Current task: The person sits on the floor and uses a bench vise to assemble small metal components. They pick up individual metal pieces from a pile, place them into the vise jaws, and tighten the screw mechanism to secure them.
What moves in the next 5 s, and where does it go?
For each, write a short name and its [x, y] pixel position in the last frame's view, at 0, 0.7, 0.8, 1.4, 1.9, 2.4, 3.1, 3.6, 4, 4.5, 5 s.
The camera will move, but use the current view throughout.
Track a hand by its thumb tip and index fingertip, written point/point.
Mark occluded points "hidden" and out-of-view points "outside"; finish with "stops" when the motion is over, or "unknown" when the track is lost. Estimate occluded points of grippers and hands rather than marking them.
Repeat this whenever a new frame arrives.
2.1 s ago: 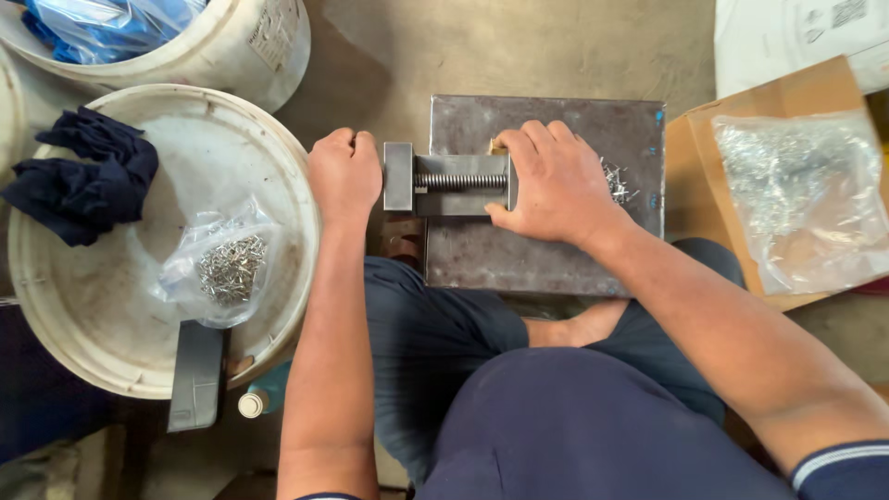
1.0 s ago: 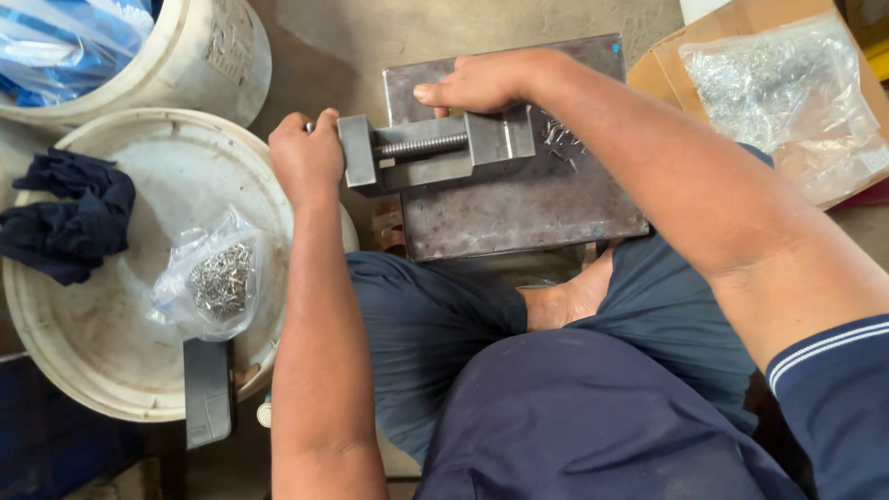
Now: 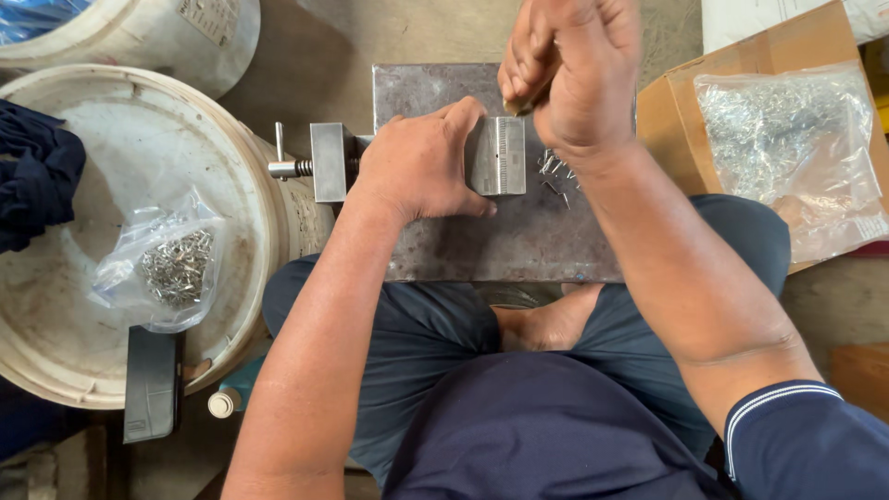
brass bar: [517, 104] [508, 137] hidden hidden hidden hidden [520, 126] [500, 101] [507, 90] [477, 109] [448, 127]
left hand: [488, 216]/[472, 123] [487, 207]/[470, 126] [485, 207]/[466, 128] [484, 204]/[467, 123] [479, 205]/[461, 122] [484, 201]/[464, 122] [477, 205]/[463, 117] [482, 205]/[464, 117] [485, 206]/[467, 93] [292, 107]/[259, 86] unknown
right hand: outside/[552, 60] [532, 38]/[527, 111] [544, 51]/[531, 118] [524, 87]/[523, 144] [512, 116]/[518, 171] [495, 114]/[506, 163] [515, 55]/[518, 118] [490, 12]/[497, 74] [438, 25]/[471, 51] [423, 143]/[446, 123] [441, 203]/[450, 138]

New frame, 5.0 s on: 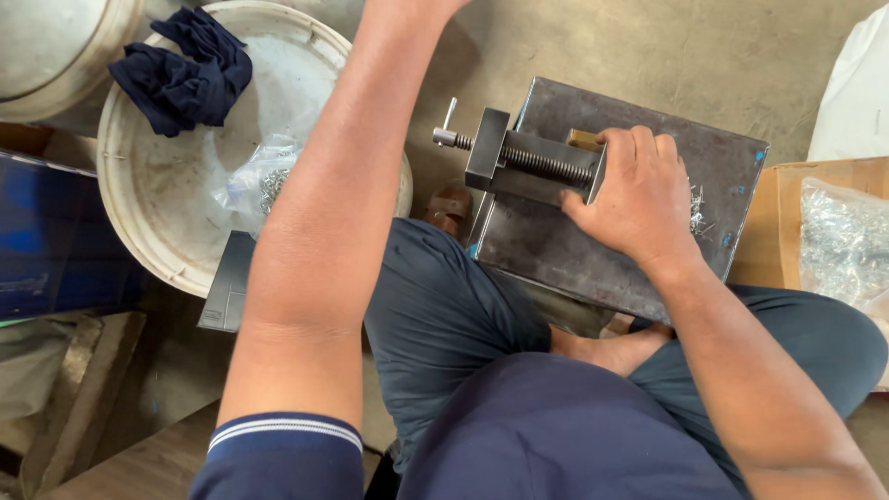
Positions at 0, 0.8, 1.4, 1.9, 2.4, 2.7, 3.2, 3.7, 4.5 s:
steel vise screw handle: [444, 136] [458, 130] [458, 122] [451, 127] stops
handful of metal pins: hidden hidden hidden hidden [599, 238] [589, 240] [598, 245] [422, 220] hidden
right hand: [566, 197]/[603, 143] [576, 193]/[618, 136] [581, 210]/[646, 106] [605, 242]/[664, 135] [586, 273]/[635, 190] [613, 285]/[670, 224] [659, 281]/[667, 257] [663, 272]/[672, 261] [641, 277]/[647, 263]

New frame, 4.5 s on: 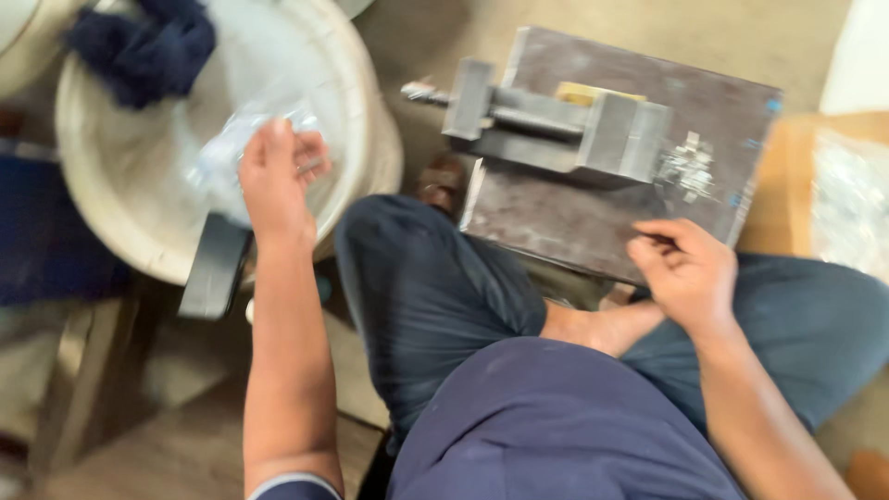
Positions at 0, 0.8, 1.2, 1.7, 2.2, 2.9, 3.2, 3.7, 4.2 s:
left hand: [280, 120]/[298, 124] [397, 91]/[404, 79] [414, 115]/[410, 108] [425, 102]/[428, 83] [430, 93]/[431, 78] [435, 64]/[437, 53] [432, 65]/[435, 57] [434, 182]/[427, 175] [599, 226]/[592, 214]
right hand: [640, 243]/[647, 226] [634, 249]/[644, 232] [631, 249]/[640, 232] [630, 249]/[640, 232] [631, 247]/[640, 231] [632, 250]/[641, 233] [634, 248]/[642, 230] [694, 214]/[699, 203] [669, 203]/[672, 196]

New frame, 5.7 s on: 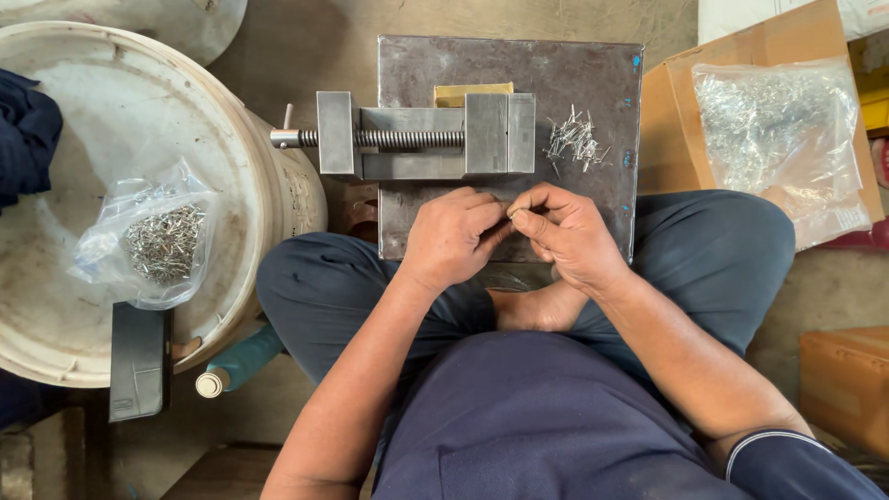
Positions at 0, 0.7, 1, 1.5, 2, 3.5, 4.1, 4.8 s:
small metal pin: [508, 212] [520, 132] [507, 118] [507, 129] stops
small metal pin: hidden hidden hidden hidden hidden hidden [567, 190] [516, 213]
left hand: [509, 228]/[501, 217] [503, 215]/[493, 192] [499, 210]/[490, 195] [502, 210]/[492, 197] [508, 209]/[497, 196] [502, 209]/[493, 195] [504, 209]/[495, 196] [509, 227]/[510, 211]
right hand: [521, 215]/[515, 212] [537, 135]/[544, 130] [516, 120]/[521, 114] [565, 135]/[563, 122] [555, 168]/[555, 152] [581, 196]/[575, 185] [581, 199]/[580, 187] [525, 214]/[526, 212]

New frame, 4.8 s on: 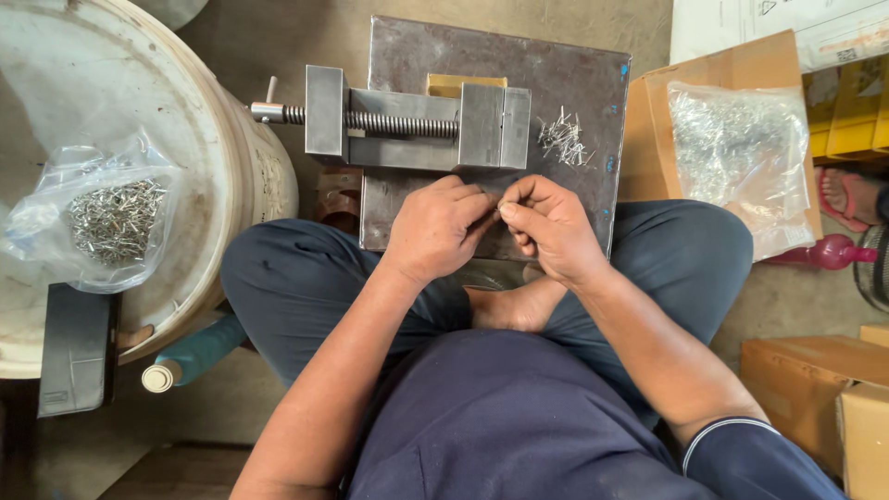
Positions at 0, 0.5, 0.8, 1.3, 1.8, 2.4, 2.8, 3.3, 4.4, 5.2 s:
small metal pin: [499, 208] [524, 127] [510, 107] hidden hidden hidden hidden hidden hidden hidden
small metal pin: hidden hidden hidden hidden hidden [546, 193] [530, 195] [533, 200] [526, 111] hidden
small metal pin: hidden hidden hidden hidden hidden hidden hidden hidden [520, 198] [522, 226]
left hand: [491, 222]/[494, 205] [496, 212]/[487, 193] [492, 207]/[483, 190] [492, 204]/[485, 188] [493, 202]/[488, 189] [501, 216]/[494, 193] [533, 211]/[529, 191] [529, 210]/[524, 209] [517, 207]/[513, 215] [510, 235]/[510, 237]
right hand: [507, 210]/[508, 208] [538, 127]/[542, 124] [518, 102]/[522, 97] [561, 149]/[561, 135] [549, 191]/[554, 176] [555, 183]/[554, 184] [545, 190]/[541, 194] [544, 203]/[537, 193] [538, 109]/[542, 104] [533, 225]/[533, 217]

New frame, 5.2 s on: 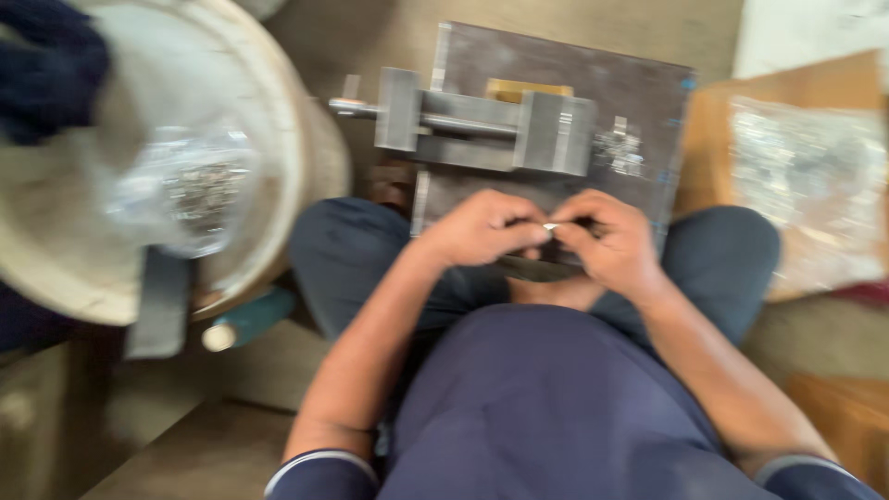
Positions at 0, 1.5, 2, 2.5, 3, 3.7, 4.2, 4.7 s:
steel vise screw handle: [347, 107] [353, 94] [342, 86] [353, 92] [353, 92] [348, 97] stops
small metal pin: [549, 226] [552, 222] [551, 221] [551, 221] [551, 222] [590, 191] [563, 101] hidden
left hand: [536, 233]/[537, 235] [358, 97]/[351, 76] [346, 66]/[339, 64] [343, 59]/[362, 82] [337, 58]/[358, 98] [345, 143]/[364, 152] [523, 202]/[508, 195] [520, 196]/[507, 193]
right hand: [560, 227]/[561, 220] [564, 223]/[561, 217] [562, 224]/[560, 217] [562, 225]/[561, 217] [562, 225]/[562, 218] [600, 191]/[602, 186] [570, 103]/[578, 95] [602, 158]/[601, 147]

